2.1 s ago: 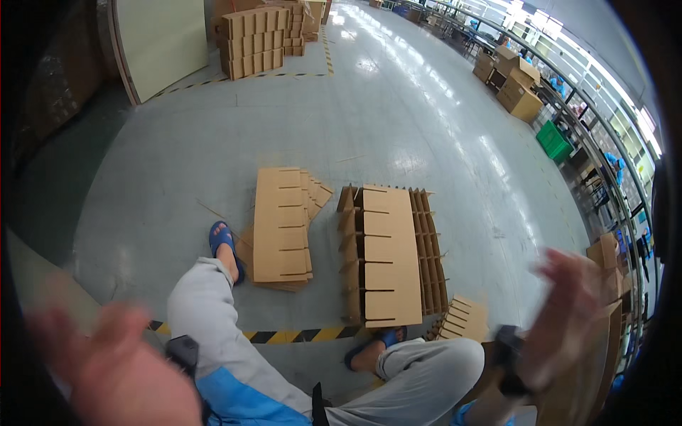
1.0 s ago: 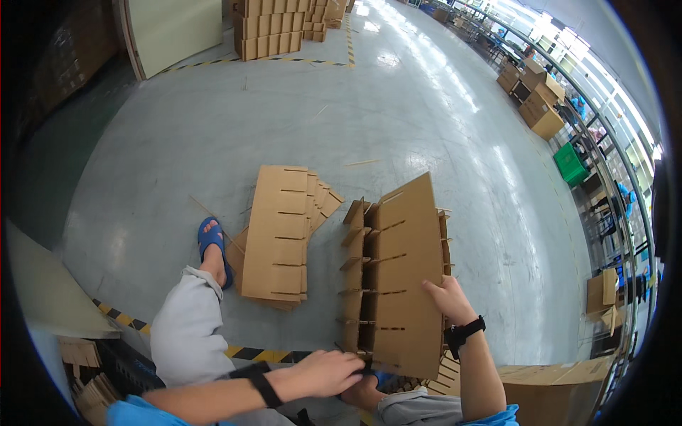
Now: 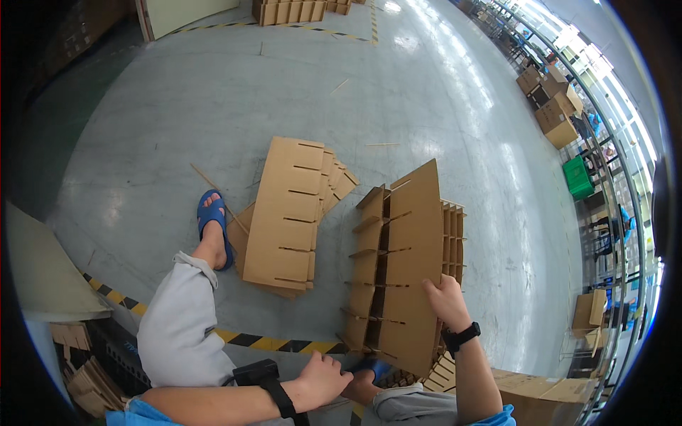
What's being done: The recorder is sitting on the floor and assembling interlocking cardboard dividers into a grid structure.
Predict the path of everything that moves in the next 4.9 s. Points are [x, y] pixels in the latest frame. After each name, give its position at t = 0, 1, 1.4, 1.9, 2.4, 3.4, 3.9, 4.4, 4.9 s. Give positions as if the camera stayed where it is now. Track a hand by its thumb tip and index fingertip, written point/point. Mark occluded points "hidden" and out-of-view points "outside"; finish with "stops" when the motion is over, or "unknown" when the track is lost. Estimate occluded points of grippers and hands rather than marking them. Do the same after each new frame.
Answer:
long slotted cardboard strip: [411, 268] [393, 276] [393, 274] [392, 271] [390, 271] [377, 268] hidden hidden hidden
left hand: [337, 391]/[341, 377] [332, 384]/[334, 367] [368, 338]/[349, 324] [371, 342]/[353, 324] [371, 347]/[353, 332] [315, 326]/[317, 325] [301, 334]/[299, 335] [284, 310]/[284, 307] [283, 303]/[278, 293]
right hand: [426, 279]/[427, 283] [399, 285]/[403, 287] [390, 347]/[396, 344] [385, 354]/[395, 357] [396, 250]/[408, 235] [362, 309]/[387, 290] [338, 241]/[364, 216] [334, 296]/[354, 269] [347, 306]/[366, 286]

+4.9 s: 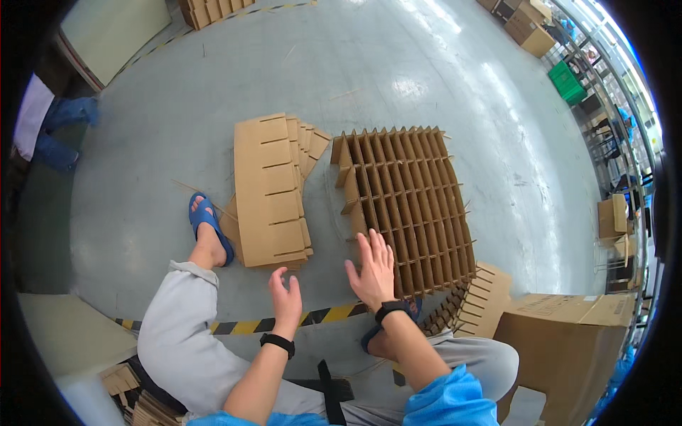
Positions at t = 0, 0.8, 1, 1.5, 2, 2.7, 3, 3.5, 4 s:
assembled cardboard divider grid: [405, 211] [416, 164] [427, 135] [439, 136] stops
long slotted cardboard strip: [267, 190] [267, 190] [267, 190] [276, 189] [275, 197] [340, 168] [404, 205] [419, 261] [435, 240]
long slotted cardboard strip: hidden hidden hidden hidden hidden hidden hidden [418, 262] [434, 245]
short comb-slotted cardboard sheet: [483, 300] [483, 300] [483, 300] [483, 300] [483, 300] [483, 300] [483, 300] [485, 316] [490, 316]
left hand: [293, 278]/[286, 270] [256, 272]/[241, 268] [260, 265]/[242, 259] [262, 261]/[246, 255] [266, 252]/[273, 250] [317, 246]/[316, 225] [373, 253]/[366, 243] [382, 295]/[378, 283] [415, 253]/[408, 254]
right hand: [351, 263]/[365, 237] [424, 220]/[413, 216] [438, 179]/[428, 182] [310, 237]/[323, 232] [310, 239]/[318, 235] [594, 328]/[600, 303] [612, 217]/[607, 207] [479, 333]/[503, 329] [485, 329]/[516, 325]

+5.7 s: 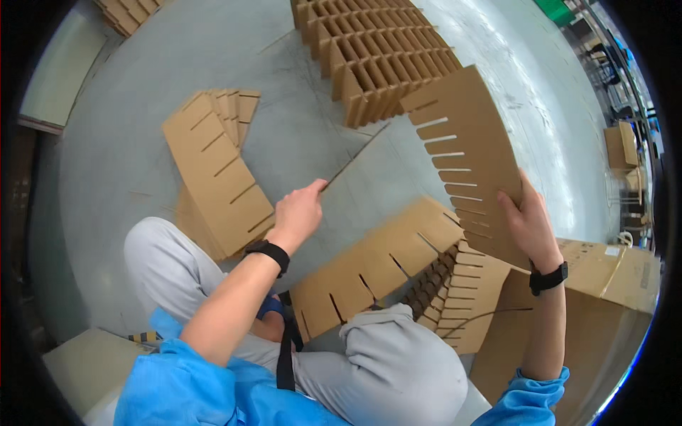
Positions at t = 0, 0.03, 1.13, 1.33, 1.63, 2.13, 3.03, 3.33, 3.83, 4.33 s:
long slotted cardboard strip: [336, 179] [334, 180] [308, 189] [308, 189] [308, 189] [308, 189] [308, 189] [308, 189] [308, 189] [316, 181]
long slotted cardboard strip: [375, 266] [375, 266] [352, 244] [354, 244] [354, 242] [370, 250] [377, 258] [378, 256] [380, 260] [371, 269]
short comb-slotted cardboard sheet: [474, 160] [467, 160] [412, 158] [417, 162] [418, 157] [408, 144] [405, 150] [405, 149] [405, 160] [401, 155]
left hand: [314, 197]/[319, 185] [316, 197]/[320, 185] [368, 287]/[367, 248] [368, 292]/[370, 253] [363, 286]/[364, 250] [349, 271]/[358, 249] [357, 295]/[371, 266] [358, 293]/[371, 266] [360, 293]/[373, 267] [316, 197]/[310, 171]
right hand: [502, 189]/[504, 169] [497, 189]/[499, 167] [451, 199]/[448, 190] [471, 225]/[469, 218] [480, 217]/[479, 215] [481, 202]/[481, 195] [465, 215]/[469, 212] [463, 214]/[468, 212] [443, 227]/[459, 210] [399, 144]/[405, 133]

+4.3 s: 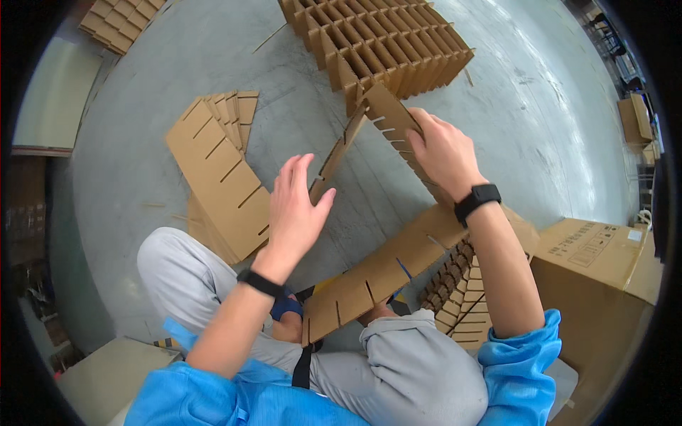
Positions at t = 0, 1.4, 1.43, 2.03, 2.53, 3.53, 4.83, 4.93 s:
assembled cardboard divider grid: [377, 45] [377, 45] [377, 45] [365, 40] [361, 7] stops
long slotted cardboard strip: [323, 179] [321, 191] [322, 190] [323, 184] [328, 179] [287, 173] [304, 168] [301, 167]
long slotted cardboard strip: [384, 272] [384, 272] [384, 272] [384, 272] [384, 272] [410, 191] [429, 167] [429, 167]
short comb-slotted cardboard sheet: [413, 144] [393, 142] [397, 142] [397, 142] [397, 142] [363, 83] [354, 61] [354, 61]
short comb-slotted cardboard sheet: [480, 298] [480, 298] [480, 298] [480, 298] [480, 298] [480, 298] [492, 284] [510, 267]
left hand: [323, 196]/[315, 168] [310, 228]/[314, 200] [310, 228]/[313, 200] [312, 224]/[311, 203] [314, 217]/[314, 197] [285, 182]/[283, 172] [304, 209]/[291, 186] [304, 204]/[288, 182]
right hand: [410, 133]/[416, 120] [377, 116]/[386, 97] [382, 119]/[391, 99] [362, 85]/[378, 100] [426, 69]/[434, 72] [409, 225]/[423, 201] [509, 294]/[532, 276] [527, 297]/[529, 283]

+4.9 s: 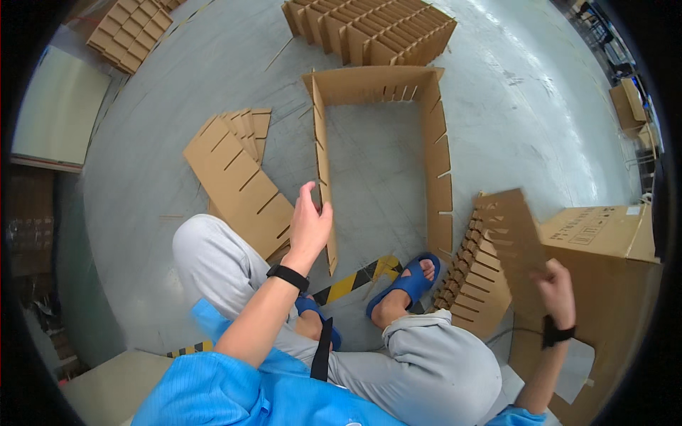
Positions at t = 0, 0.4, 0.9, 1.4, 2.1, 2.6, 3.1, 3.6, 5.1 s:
long slotted cardboard strip: [322, 170] [315, 161] [315, 161] [315, 161] [315, 161] [315, 161] [315, 161] [315, 161] [313, 154]
short comb-slotted cardboard sheet: [516, 250] [415, 73] [361, 70] [345, 83] [365, 75] [364, 93] [359, 90] [350, 90] [370, 106]
left hand: [325, 203]/[311, 184] [292, 126]/[273, 113] [283, 68]/[273, 52] [308, 95]/[307, 89] [281, 93]/[285, 93] [279, 90]/[284, 95] [286, 78]/[295, 87] [313, 121]/[294, 120] [323, 141]/[300, 139]
right hand: [535, 280]/[536, 266] [459, 75]/[466, 67] [402, 65]/[410, 60] [386, 70]/[387, 60] [453, 74]/[450, 69] [447, 99]/[443, 101] [446, 68]/[449, 86] [398, 74]/[394, 52] [417, 76]/[428, 60]

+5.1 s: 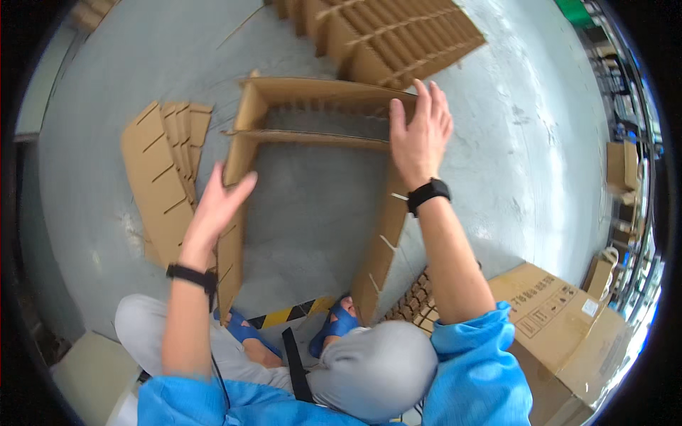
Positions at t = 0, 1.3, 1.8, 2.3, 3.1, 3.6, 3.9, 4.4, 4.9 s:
long slotted cardboard strip: [235, 197] [226, 219] stops
long slotted cardboard strip: [387, 229] [373, 247] stops
short comb-slotted cardboard sheet: [432, 311] [448, 308] [425, 313] [498, 325] [251, 192] [297, 167] [279, 184] [290, 190] [294, 201]
left hand: [249, 177]/[226, 160] [221, 243]/[211, 224] [380, 346]/[391, 336] [250, 246]/[259, 233] [173, 176]/[179, 146] [175, 174]/[180, 157] [184, 176]/[186, 161] [163, 171]/[170, 159] [168, 168]/[194, 154]
right hand: [396, 103]/[419, 82] [436, 326]/[467, 328] [391, 333]/[429, 325] [502, 343]/[503, 330] [344, 176]/[352, 134] [465, 196]/[480, 144] [444, 208]/[442, 190] [422, 197]/[421, 191] [440, 184]/[426, 192]

